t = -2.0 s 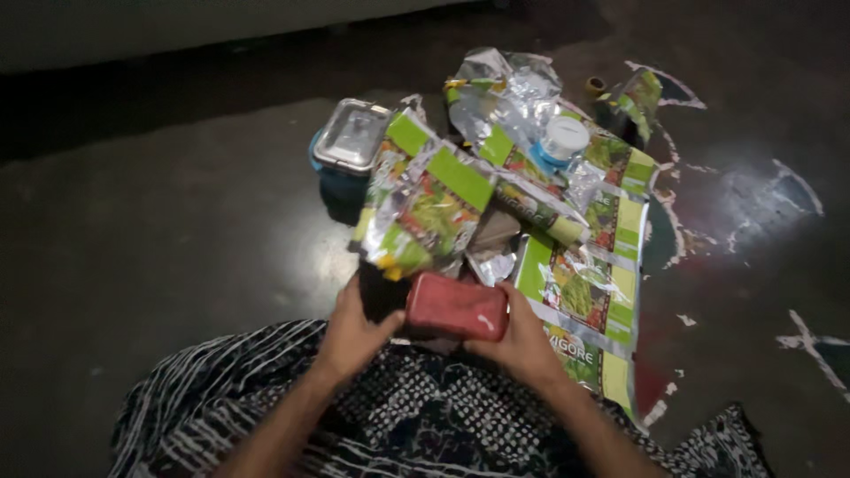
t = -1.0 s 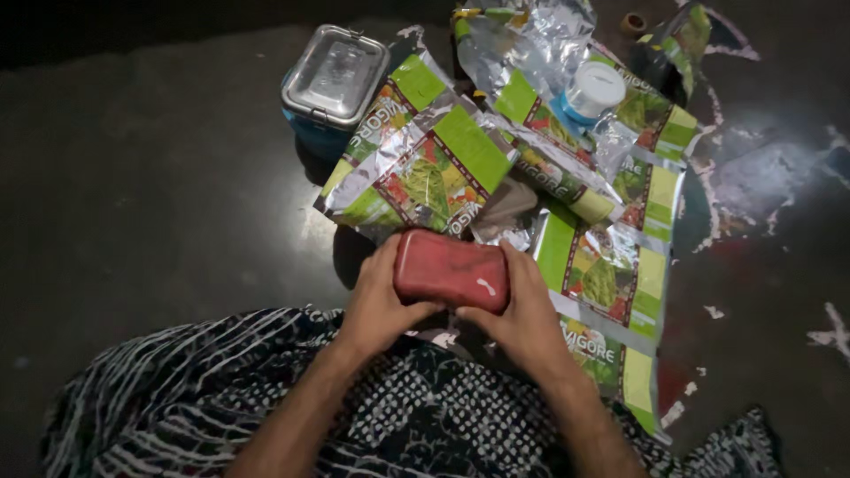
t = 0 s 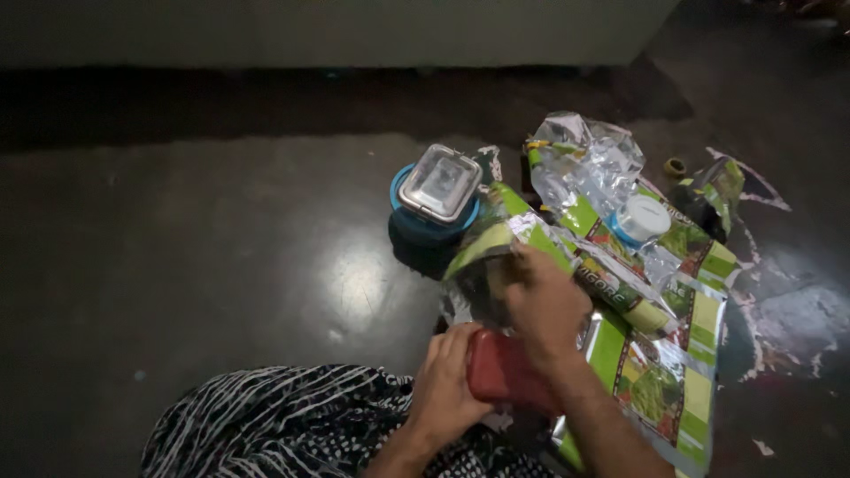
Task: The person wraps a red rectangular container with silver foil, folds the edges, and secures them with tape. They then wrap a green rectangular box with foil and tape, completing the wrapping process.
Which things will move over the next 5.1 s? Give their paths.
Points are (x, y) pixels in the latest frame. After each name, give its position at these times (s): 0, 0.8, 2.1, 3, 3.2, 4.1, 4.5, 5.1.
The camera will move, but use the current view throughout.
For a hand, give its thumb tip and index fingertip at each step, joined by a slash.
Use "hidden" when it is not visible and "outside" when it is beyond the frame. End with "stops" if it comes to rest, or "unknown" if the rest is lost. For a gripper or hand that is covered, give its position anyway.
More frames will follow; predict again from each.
red rectangular container: (507, 370) (521, 409) (502, 382) (503, 393) stops
long crinkled foil sheet: (502, 246) (556, 288) (486, 269) (506, 251) (512, 248) (525, 271) (536, 276) (530, 332)
left hand: (500, 397)/(479, 327) (478, 446)/(478, 329) (487, 432)/(463, 337) (424, 303)/(428, 282) (419, 300)/(424, 279) (382, 274)/(391, 282) (408, 308)/(416, 315) (394, 303)/(384, 288)
right hand: (513, 277)/(519, 249) (618, 322)/(597, 322) (513, 378)/(531, 358) (580, 344)/(580, 326) (600, 343)/(601, 316) (682, 191)/(686, 209) (662, 88)/(660, 70) (640, 200)/(638, 191)

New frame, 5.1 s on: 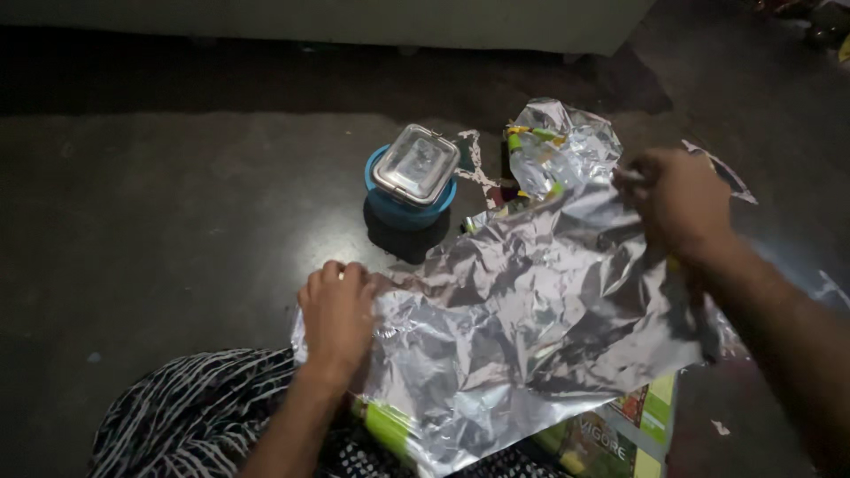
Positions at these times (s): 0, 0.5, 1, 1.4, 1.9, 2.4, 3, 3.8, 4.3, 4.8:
red rectangular container: (487, 382) (487, 382) (487, 382) (487, 382) (487, 382) (487, 382) (487, 382) (487, 382) (487, 382) (491, 365)
long crinkled foil sheet: (511, 319) (501, 342) (505, 341) (483, 354) (490, 355) (488, 360) (487, 352) (364, 280) (334, 266) (281, 264)
foil sheet with rolled end: (616, 268) (616, 268) (616, 268) (616, 268) (616, 268) (616, 268) (616, 268) (616, 268) (582, 250) (577, 237)
left hand: (372, 288)/(362, 272) (512, 414)/(477, 322) (503, 436)/(474, 327) (476, 425)/(471, 337) (459, 407)/(467, 333) (452, 421)/(467, 314) (458, 409)/(470, 309) (389, 279)/(394, 241) (374, 342)/(359, 275) (464, 402)/(477, 318)
right hand: (627, 187)/(625, 177) (636, 302)/(642, 315) (513, 402)/(554, 343) (488, 417)/(514, 347) (492, 419)/(514, 342) (510, 452)/(544, 336) (525, 432)/(537, 348) (606, 305)/(605, 297) (600, 306)/(637, 261) (588, 298)/(632, 258)

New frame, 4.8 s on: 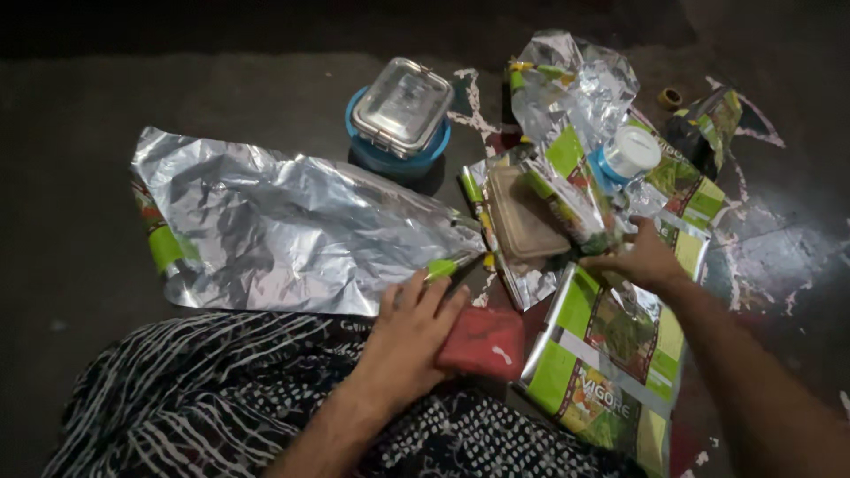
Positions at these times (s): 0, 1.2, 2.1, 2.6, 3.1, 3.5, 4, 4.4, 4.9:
red rectangular container: (475, 341) (471, 306) (475, 328) stops
foil sheet with rolled end: (574, 202) (568, 206) (525, 246) (508, 226) (496, 226) (463, 221) (469, 241) (476, 231) (476, 252)
small foil sheet with yellow tape: (545, 100) (545, 100) (545, 100) (545, 100) (545, 100) (545, 100) (545, 100) (558, 227) (566, 242)
blue jar with white lid: (627, 157) (627, 157) (627, 157) (627, 157) (609, 285) (662, 309) (677, 337) stops
left hand: (450, 377)/(464, 291) (454, 348)/(442, 266) (510, 321)/(487, 255) (452, 287)/(443, 236) (438, 290)/(437, 253) (410, 278)/(404, 243) (421, 301)/(415, 259) (424, 278)/(428, 243) (389, 275)/(398, 251)
right hand: (584, 266)/(632, 224) (599, 261)/(615, 274) (516, 331)/(522, 312) (520, 314)/(527, 301) (586, 290)/(633, 277) (641, 304)/(687, 318) (500, 322)/(531, 287) (537, 292)/(545, 283) (612, 281)/(615, 267)

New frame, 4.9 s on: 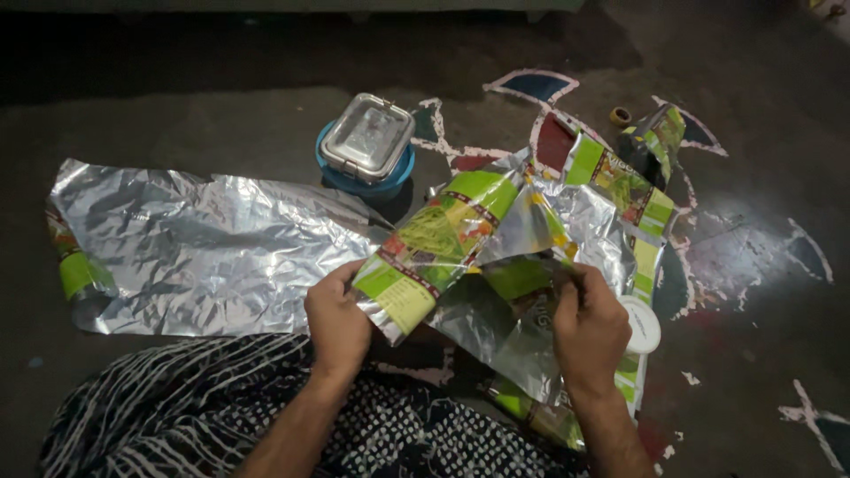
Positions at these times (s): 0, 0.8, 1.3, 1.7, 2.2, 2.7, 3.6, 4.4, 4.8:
foil sheet with rolled end: (445, 259) (445, 244) (470, 254) (474, 265) (469, 269) (399, 287) (320, 279) (270, 262) (245, 264)
small foil sheet with yellow tape: (531, 246) (529, 247) (538, 258) (555, 271) (564, 264) (548, 244) (555, 296) (513, 274) (510, 273)
left hand: (365, 285)/(372, 262) (393, 288)/(395, 263) (418, 316)/(426, 286) (447, 341)/(453, 310) (445, 343)/(446, 307) (313, 253)/(292, 257) (256, 272)/(145, 274) (329, 315)/(339, 268) (357, 363)/(326, 271)
right hand: (568, 279)/(570, 265) (468, 339)/(469, 306) (490, 293)/(502, 279) (488, 301)/(504, 276) (478, 302)/(488, 293) (490, 298)/(494, 298) (552, 366)/(556, 355) (473, 378)/(459, 327) (475, 378)/(459, 335)

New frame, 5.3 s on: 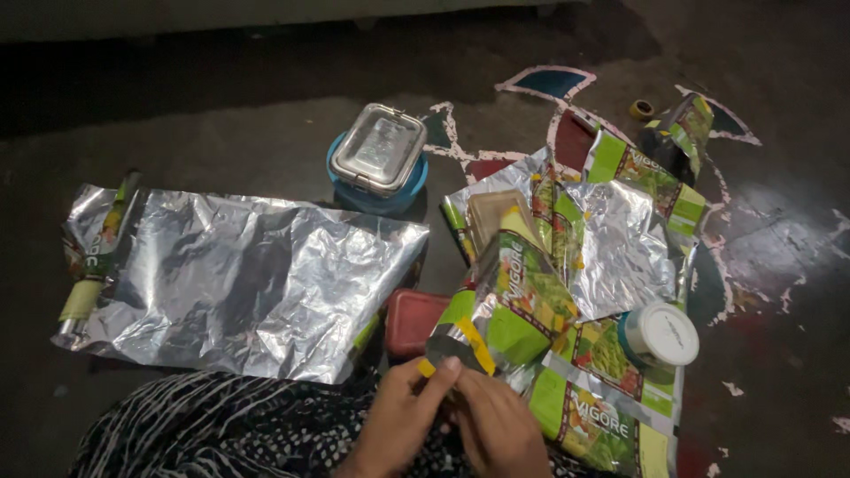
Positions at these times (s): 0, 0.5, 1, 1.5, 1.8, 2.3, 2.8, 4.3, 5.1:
red rectangular container: (417, 323) (417, 323) (417, 323) (417, 323) (417, 323) (453, 369) (600, 304) (472, 309) (436, 334)
small foil sheet with yellow tape: (505, 303) (443, 294) (441, 302) (341, 277) (398, 276) (416, 287) (409, 299) (411, 338) (399, 327)
left hand: (453, 364)/(465, 380) (374, 325)/(375, 349) (381, 324)/(367, 304) (280, 314)/(280, 314) (318, 329)/(323, 337) (341, 330)/(342, 342) (360, 334)/(367, 341) (403, 385)/(404, 386) (377, 298)/(375, 252)
right hand: (460, 402)/(456, 366) (514, 350)/(533, 316) (468, 378)/(491, 341) (467, 379)/(513, 310) (454, 390)/(498, 306) (460, 396)/(490, 326) (586, 332)/(646, 312) (466, 355)/(528, 288) (438, 384)/(492, 322)

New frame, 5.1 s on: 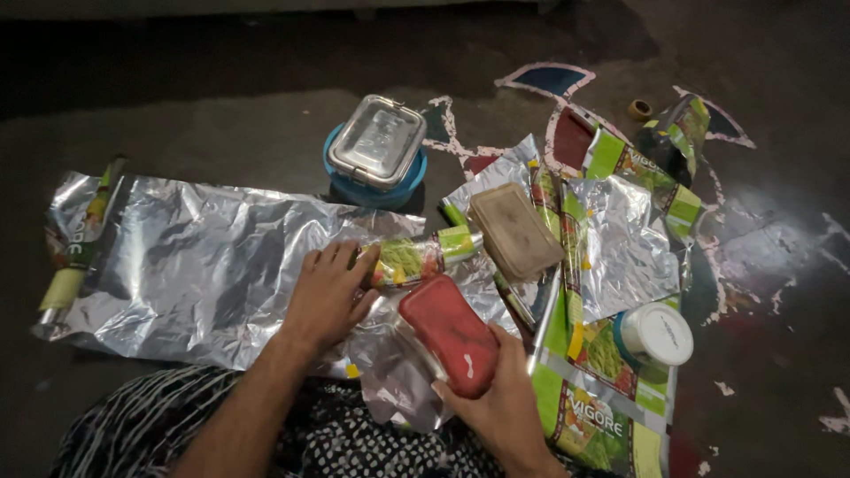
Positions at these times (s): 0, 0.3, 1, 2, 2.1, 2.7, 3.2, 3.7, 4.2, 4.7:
red rectangular container: (448, 336) (432, 330) (437, 322) (443, 332) (445, 327) (458, 330) (457, 331) (484, 316) (457, 339) (472, 332)
small foil sheet with yellow tape: (398, 325) (386, 326) (379, 303) (400, 320) (399, 322) (428, 293) (433, 289) (454, 257) (425, 291) (445, 281)
left hand: (376, 295)/(375, 248) (371, 276)/(373, 253) (323, 250)/(319, 232) (360, 276)/(363, 260) (366, 276)/(375, 262) (403, 319)/(412, 280) (399, 315)/(399, 314) (465, 258)/(438, 238) (399, 316)/(389, 282) (446, 324)/(413, 256)
right hand: (439, 385)/(494, 322) (423, 382)/(480, 316) (427, 374)/(482, 312) (423, 383)/(483, 317) (424, 379)/(485, 315) (428, 373)/(484, 304) (430, 373)/(484, 305) (451, 348)/(497, 270) (430, 388)/(485, 313) (437, 380)/(489, 309)

